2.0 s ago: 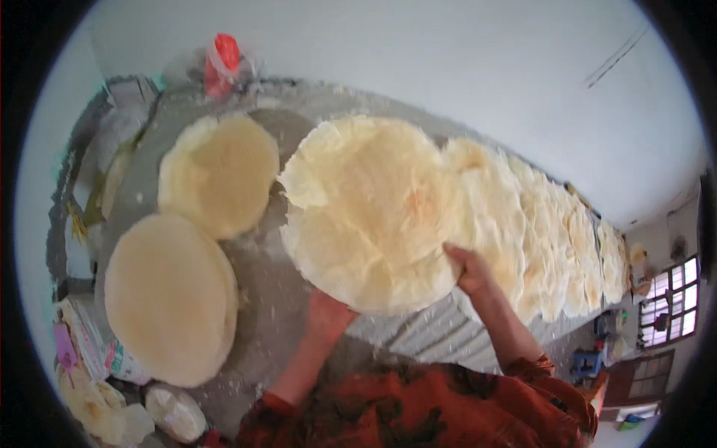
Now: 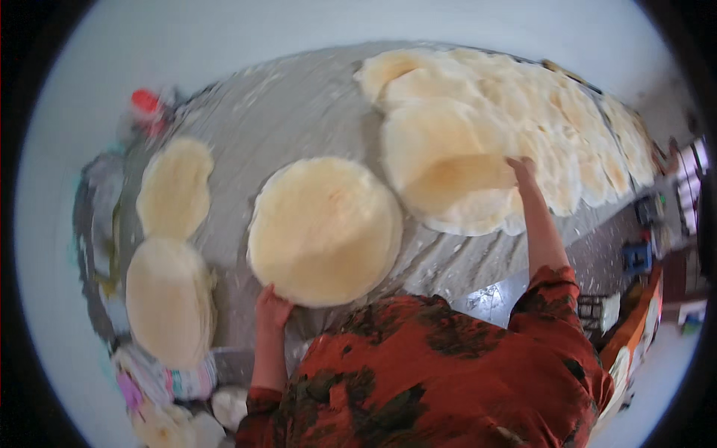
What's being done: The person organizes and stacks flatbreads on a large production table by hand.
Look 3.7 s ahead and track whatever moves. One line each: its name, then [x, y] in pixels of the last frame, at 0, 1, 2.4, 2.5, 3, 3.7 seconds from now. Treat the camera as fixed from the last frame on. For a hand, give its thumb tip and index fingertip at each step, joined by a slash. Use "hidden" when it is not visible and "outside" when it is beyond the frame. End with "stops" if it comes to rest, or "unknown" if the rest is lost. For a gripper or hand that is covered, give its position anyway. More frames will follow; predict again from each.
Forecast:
stack of flatbreads: [325, 231] [317, 231] [316, 234] [315, 234] [317, 234] [303, 254]
thin round flatbread: hidden [317, 223] [311, 228] [311, 228] [313, 226] [305, 115]
left hand: [273, 286]/[281, 272] [297, 276]/[286, 264] [337, 299]/[310, 283] [336, 297]/[309, 283] [328, 290]/[307, 286] [336, 287]/[313, 280]
right hand: [506, 158]/[509, 161] [336, 256]/[344, 252] [351, 248]/[344, 246] [352, 248]/[346, 246] [359, 262]/[352, 260] [391, 43]/[392, 44]

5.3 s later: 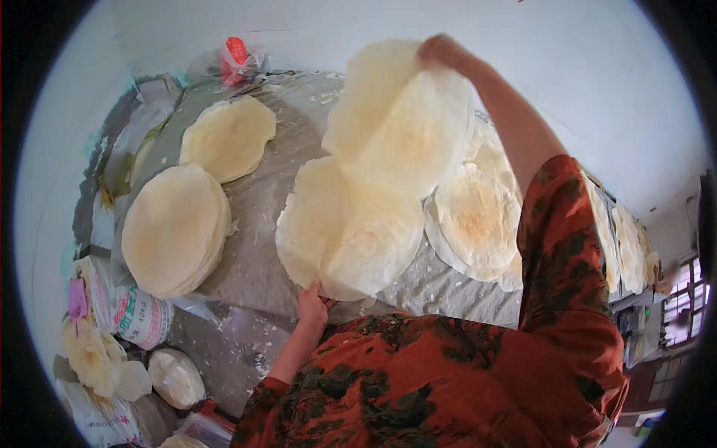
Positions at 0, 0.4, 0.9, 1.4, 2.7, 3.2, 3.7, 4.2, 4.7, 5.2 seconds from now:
stack of flatbreads: [347, 235] [345, 235] [350, 208] [464, 166] [454, 177] stops
stack of flatbreads: [229, 138] [229, 138] [229, 138] [229, 138] [310, 161] [318, 177] [307, 195] [307, 199] [318, 205] [327, 218]
thin round flatbread: [400, 120] [432, 87] [459, 118] hidden hidden hidden hidden hidden hidden hidden
thin round flatbread: hidden hidden hidden hidden hidden hidden hidden [325, 200] [328, 204] [338, 171]
left hand: [319, 279]/[322, 275] [320, 276]/[321, 270] [290, 231]/[300, 225] [269, 232]/[264, 226] [283, 228]/[291, 225] [271, 194]/[295, 194] [281, 228]/[294, 226] [289, 239]/[291, 226] [295, 252]/[300, 237] [298, 255]/[287, 241]
right hand: [423, 59]/[425, 59] [414, 49]/[413, 48] [349, 203]/[352, 204] [497, 191]/[496, 191] [373, 205]/[370, 203] [325, 235]/[344, 218] [292, 253]/[311, 224] [321, 248]/[328, 247] [325, 260]/[325, 252] [372, 162]/[381, 160]

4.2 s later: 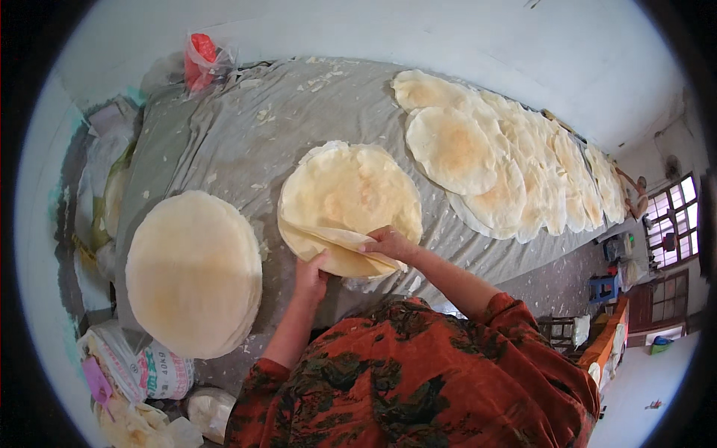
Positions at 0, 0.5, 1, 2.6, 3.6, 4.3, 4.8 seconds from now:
stack of flatbreads: [350, 208] [353, 211] [349, 219] [344, 208] [337, 216] [340, 215] [343, 214]
thin round flatbread: [350, 202] [352, 204] [352, 168] [457, 150] stops
thin round flatbread: hidden hidden hidden [336, 204] [342, 75] [436, 92] [436, 92]
left hand: [327, 252]/[320, 238] [337, 263]/[331, 246] [331, 263]/[312, 253] [335, 264]/[326, 252] [321, 274]/[309, 263] [328, 269]/[321, 257] [330, 273]/[332, 263]
right hand: [361, 250]/[363, 247] [365, 261]/[360, 253] [385, 151]/[390, 148] [355, 273]/[352, 244] [380, 28]/[380, 17] [399, 212]/[386, 191] [305, 238]/[311, 228]

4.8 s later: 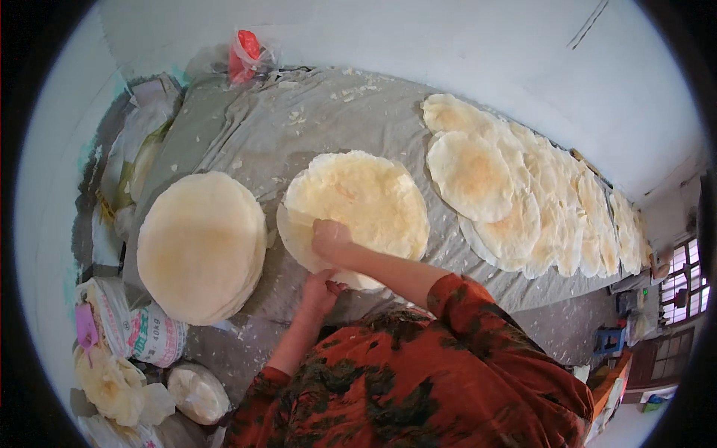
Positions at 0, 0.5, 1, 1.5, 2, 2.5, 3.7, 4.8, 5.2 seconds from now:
stack of flatbreads: [354, 218] [358, 229] [359, 231] [356, 220] [362, 215] [368, 225] [361, 220] [354, 222] [362, 218]
thin round flatbread: [356, 211] [361, 197] [374, 148] [447, 127] [447, 127] [447, 127] hidden hidden hidden
thin round flatbread: hidden hidden hidden hidden [364, 211] [382, 177] [449, 132] hidden hidden
thin round flatbread: hidden hidden hidden hidden hidden hidden [362, 213] [459, 145] [464, 163]
left hand: [331, 271]/[335, 264] [333, 263]/[336, 251] [304, 266]/[297, 255] [302, 268]/[301, 269] [335, 268]/[322, 247] [342, 270]/[334, 253] [330, 262]/[326, 251] [329, 273]/[312, 260] [343, 271]/[330, 250]
right hand: [314, 234]/[321, 226] [385, 237]/[372, 228] [397, 141]/[407, 138] [464, 160]/[473, 152] [363, 284]/[361, 252] [422, 161]/[416, 158] [368, 250]/[368, 251] [513, 134]/[515, 136] [375, 265]/[369, 240]

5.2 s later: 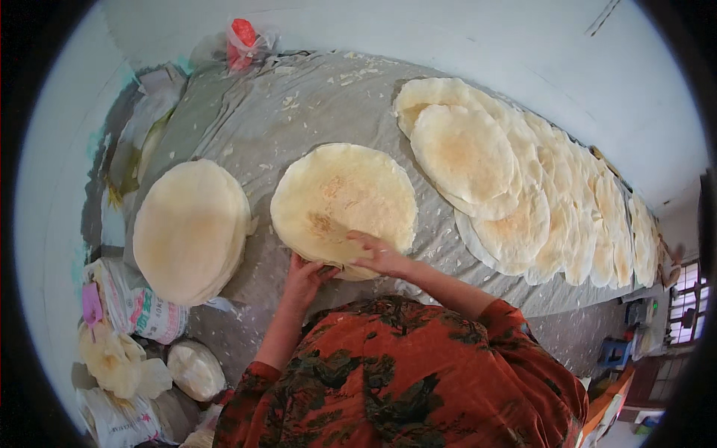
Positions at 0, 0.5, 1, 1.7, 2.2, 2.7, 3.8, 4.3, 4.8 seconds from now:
stack of flatbreads: [344, 209] [335, 210] [338, 220] [328, 214] [326, 210] [323, 204] [335, 214] [334, 167] [438, 116]
thin round flatbread: [344, 207] [348, 204] [375, 135] [456, 151] [456, 151] [456, 151] hidden hidden hidden
thin round flatbread: hidden hidden hidden hidden [322, 205] [312, 197] [489, 179] [503, 190] hidden
left hand: [320, 265]/[310, 242] [313, 252]/[311, 239] [319, 250]/[316, 241] [293, 246]/[299, 240] [289, 238]/[307, 234] [297, 234]/[311, 228] [286, 238]/[284, 227] [231, 173]/[251, 164] [302, 261]/[300, 257]
right hand: [355, 260]/[351, 233] [336, 258]/[334, 240] [412, 110]/[410, 109] [391, 237]/[378, 228] [307, 227]/[314, 222] [298, 235]/[311, 225] [486, 217]/[495, 205] [361, 172]/[366, 169] [479, 155]/[478, 150]

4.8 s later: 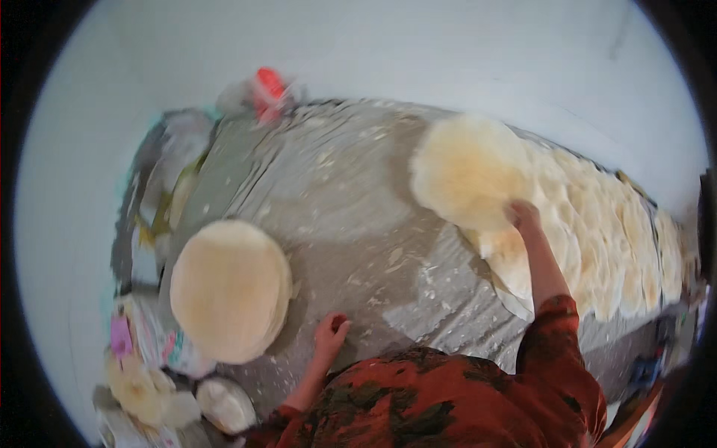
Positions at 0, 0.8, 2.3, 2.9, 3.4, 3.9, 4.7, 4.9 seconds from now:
stack of flatbreads: [470, 172] [451, 194] stops
small stack of flatbreads: hidden hidden [182, 298] [287, 170] [245, 191] stops
small stack of flatbreads: hidden hidden hidden [234, 295] [234, 295] [225, 297] [358, 212] [347, 250]
left hand: [343, 322]/[341, 317] [292, 355]/[290, 353] [221, 360]/[218, 352] [213, 354]/[206, 350] [205, 355]/[204, 351] [208, 359]/[207, 353] [207, 338]/[214, 335] [210, 332]/[213, 329]
right hand: [511, 205]/[510, 200] [368, 315]/[366, 303] [236, 314]/[236, 310] [338, 151]/[351, 140] [244, 363]/[229, 337] [228, 352]/[233, 344] [425, 242]/[428, 242] [343, 317]/[354, 299]

